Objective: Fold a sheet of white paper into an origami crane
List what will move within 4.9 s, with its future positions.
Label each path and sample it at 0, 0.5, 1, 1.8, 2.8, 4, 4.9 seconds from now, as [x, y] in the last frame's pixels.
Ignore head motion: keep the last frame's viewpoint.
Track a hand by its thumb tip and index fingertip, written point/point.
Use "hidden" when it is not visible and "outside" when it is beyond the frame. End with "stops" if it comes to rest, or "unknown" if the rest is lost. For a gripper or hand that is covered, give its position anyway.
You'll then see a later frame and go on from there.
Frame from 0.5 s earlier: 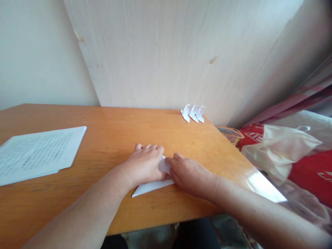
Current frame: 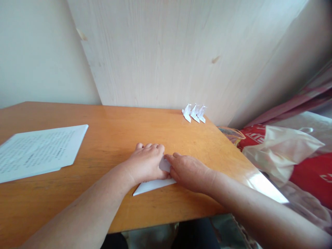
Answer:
folded white origami paper: [163, 174] [166, 173] [166, 173] [167, 172] [169, 172] [169, 172] [165, 172]
right hand: [173, 169]/[170, 167] [173, 166]/[168, 163] [173, 164]/[166, 160] [177, 166]/[171, 163] [191, 174]/[181, 167] [204, 180]/[197, 175] [182, 195]/[179, 179]

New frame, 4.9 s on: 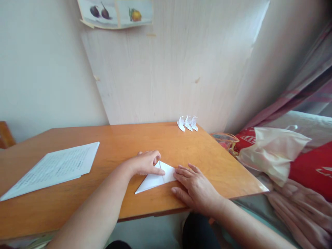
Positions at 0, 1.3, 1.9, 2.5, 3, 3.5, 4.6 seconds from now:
folded white origami paper: [161, 174] outside outside [166, 248] outside outside outside
left hand: [164, 173]/[160, 162] [147, 220]/[147, 226] [137, 221]/[134, 225] [129, 230]/[141, 232] [138, 246]/outside [135, 235]/[135, 244] unknown
right hand: [174, 190]/[172, 179] outside [201, 242]/[199, 216] outside outside outside outside

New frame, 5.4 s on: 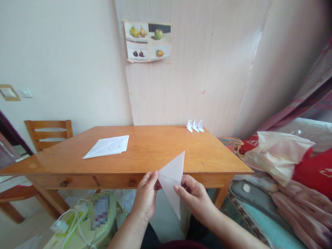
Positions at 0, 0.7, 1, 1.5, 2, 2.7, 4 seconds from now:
folded white origami paper: [173, 181] [176, 178] [179, 176] [182, 178] [178, 175] [177, 176] [186, 170]
left hand: [159, 172]/[159, 177] [160, 174]/[160, 169] [166, 178]/[166, 170] [171, 182]/[171, 175] [166, 178]/[167, 178] [166, 178]/[166, 179] [163, 178]/[169, 183]
right hand: [178, 184]/[175, 190] [181, 180]/[180, 184] [183, 175]/[181, 179] [185, 171]/[182, 176] [196, 158]/[191, 157] [186, 168]/[180, 169] [196, 165]/[192, 166]

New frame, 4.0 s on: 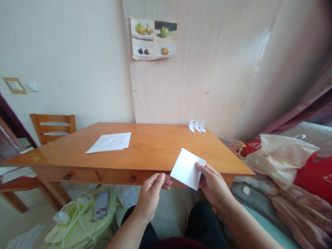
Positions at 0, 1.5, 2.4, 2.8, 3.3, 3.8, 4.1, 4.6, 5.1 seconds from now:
folded white origami paper: [187, 169] [183, 174] [176, 172] [180, 173] [182, 173] [182, 172] [182, 169] [176, 156] [176, 157]
left hand: [165, 175]/[170, 180] [165, 181]/[167, 169] [168, 175]/[171, 175] [163, 173]/[171, 174] [165, 175]/[172, 182] [165, 176]/[168, 180] [170, 169]/[169, 167] [167, 154]/[165, 152] [167, 155]/[167, 156]
right hand: [198, 164]/[194, 165] [196, 166]/[199, 173] [188, 169]/[183, 170] [191, 167]/[188, 172] [194, 168]/[189, 170] [194, 168]/[190, 171] [192, 164]/[191, 169] [192, 153]/[191, 153] [179, 167]/[177, 164]

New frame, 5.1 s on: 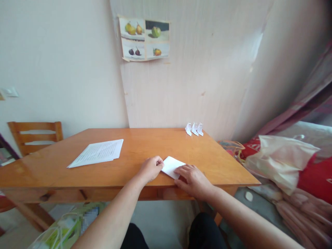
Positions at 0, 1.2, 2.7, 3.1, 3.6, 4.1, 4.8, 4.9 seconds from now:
left hand: [163, 165]/[163, 166] [160, 173]/[162, 173] [156, 173]/[162, 172] [156, 173]/[161, 172] [156, 173]/[160, 172] [156, 173]/[159, 172] [160, 169]/[159, 172] [160, 169]/[159, 172]
right hand: [176, 181]/[175, 176] [178, 174]/[179, 180] [178, 164]/[178, 169] stops

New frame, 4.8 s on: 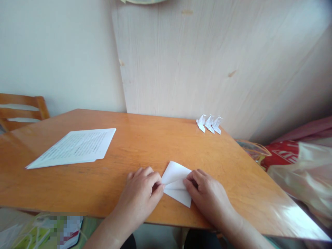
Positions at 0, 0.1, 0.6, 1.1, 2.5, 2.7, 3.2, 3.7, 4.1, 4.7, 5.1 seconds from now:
left hand: [160, 185]/[159, 190] [160, 184]/[159, 189] [160, 185]/[158, 190] [156, 187]/[158, 192] [163, 195]/[171, 192] [169, 200]/[175, 200] [170, 198]/[171, 203] [173, 197]/[170, 203] [170, 195]/[170, 200] [165, 195]/[170, 192] [165, 195]/[169, 191]
right hand: [189, 180]/[190, 186] [188, 180]/[190, 186] [188, 180]/[191, 186] [188, 181]/[190, 186] [182, 203]/[183, 205] [194, 207]/[185, 198] [204, 196]/[193, 188] [193, 200]/[190, 199] [192, 195]/[192, 201] [192, 203]/[190, 195] [204, 195]/[196, 188]

